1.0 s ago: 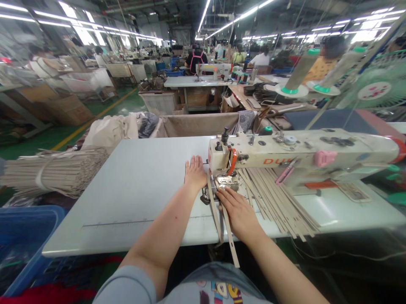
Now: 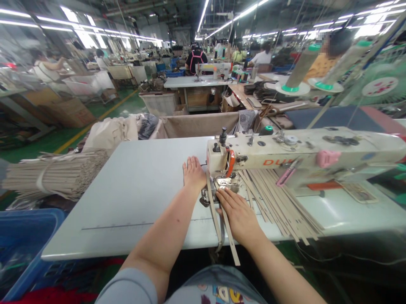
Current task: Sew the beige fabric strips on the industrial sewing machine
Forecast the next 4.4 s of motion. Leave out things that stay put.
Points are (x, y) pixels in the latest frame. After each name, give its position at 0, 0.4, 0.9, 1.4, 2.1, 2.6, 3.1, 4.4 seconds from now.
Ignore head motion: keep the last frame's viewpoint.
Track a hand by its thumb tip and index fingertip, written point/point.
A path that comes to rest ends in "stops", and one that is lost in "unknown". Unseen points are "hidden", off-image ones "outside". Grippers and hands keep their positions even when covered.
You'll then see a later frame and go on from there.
beige fabric strip: (227, 224) (228, 223) (225, 215) (218, 190) (216, 185) hidden hidden hidden
beige fabric strip: (214, 209) (214, 210) (212, 209) (196, 215) (192, 218) (206, 213) hidden (204, 213)
pink thread snips: (285, 177) (285, 177) (285, 177) (285, 177) (285, 177) (285, 177) (285, 177) (280, 185)
left hand: (202, 168)/(195, 157) (202, 168)/(195, 157) (200, 166)/(192, 157) (192, 166)/(188, 158) (206, 214)/(190, 184) (209, 222)/(196, 184) unknown
right hand: (219, 207)/(216, 193) (219, 208)/(216, 195) (220, 209)/(217, 196) (220, 208)/(217, 196) (215, 200)/(215, 187) (213, 196)/(215, 183) (221, 204)/(222, 196) (277, 184)/(274, 188)

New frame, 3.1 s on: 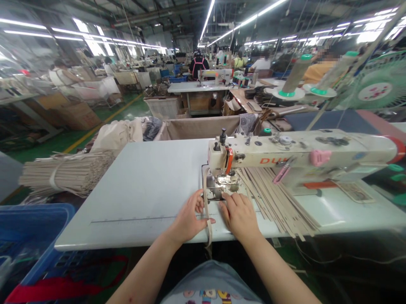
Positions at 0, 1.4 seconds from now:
pink thread snips: (282, 174) (276, 182)
right hand: (221, 200)/(222, 194) (272, 180)/(271, 185)

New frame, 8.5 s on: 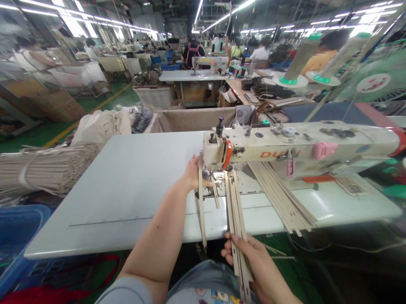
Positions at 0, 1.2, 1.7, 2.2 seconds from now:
left hand: (211, 185)/(207, 156) (207, 175)/(205, 159) (211, 166)/(213, 159) (209, 167)/(213, 163)
right hand: (230, 232)/(226, 235) (234, 241)/(233, 250) (228, 235)/(228, 248) (225, 228)/(226, 244)

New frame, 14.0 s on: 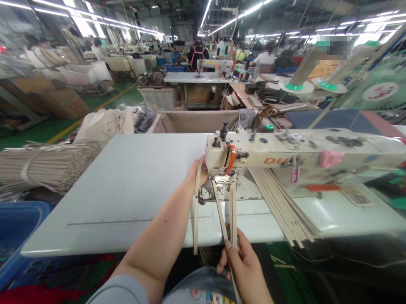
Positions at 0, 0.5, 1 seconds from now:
right hand: (224, 236)/(225, 226) (223, 232)/(223, 225) (236, 232)/(228, 231)

